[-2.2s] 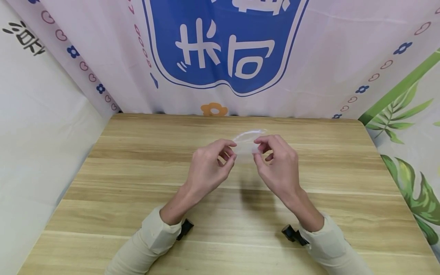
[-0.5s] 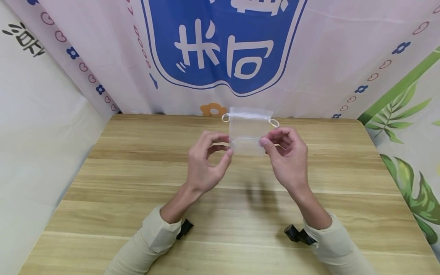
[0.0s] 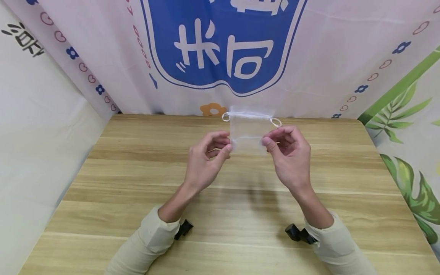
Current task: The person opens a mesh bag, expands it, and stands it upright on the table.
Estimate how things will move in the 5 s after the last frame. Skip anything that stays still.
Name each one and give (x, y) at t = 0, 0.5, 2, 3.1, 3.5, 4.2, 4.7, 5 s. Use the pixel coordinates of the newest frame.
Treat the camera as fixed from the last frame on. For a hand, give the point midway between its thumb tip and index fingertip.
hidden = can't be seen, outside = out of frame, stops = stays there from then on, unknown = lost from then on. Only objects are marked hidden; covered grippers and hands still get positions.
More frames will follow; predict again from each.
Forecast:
white mesh drawstring bag: (250, 132) (247, 136) (246, 144) (247, 150) (247, 151) (246, 153) (245, 155) (244, 157)
left hand: (224, 142) (221, 140) (225, 149) (231, 150) (228, 149) (232, 151) (230, 153) (228, 153)
right hand: (261, 137) (255, 141) (257, 143) (251, 151) (255, 147) (249, 151) stops

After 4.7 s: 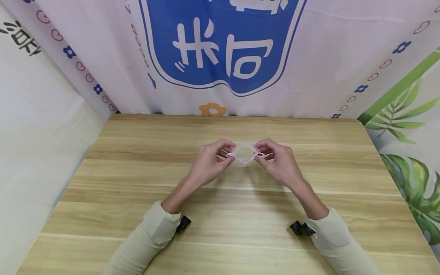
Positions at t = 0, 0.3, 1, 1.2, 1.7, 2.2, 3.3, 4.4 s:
left hand: (229, 153) (227, 153) (226, 154) (228, 157) (229, 159) (230, 164) (229, 165) (228, 161)
right hand: (248, 153) (249, 153) (251, 156) (249, 158) (244, 163) (242, 161) stops

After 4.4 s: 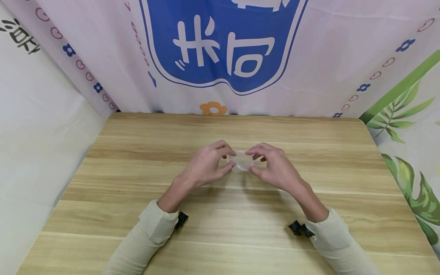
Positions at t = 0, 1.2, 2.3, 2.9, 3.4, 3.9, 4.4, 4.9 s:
left hand: (229, 160) (230, 160) (230, 158) (230, 157) (224, 150) stops
right hand: (241, 161) (239, 158) (241, 157) (246, 154) (245, 156) (242, 158) (245, 157) (246, 155)

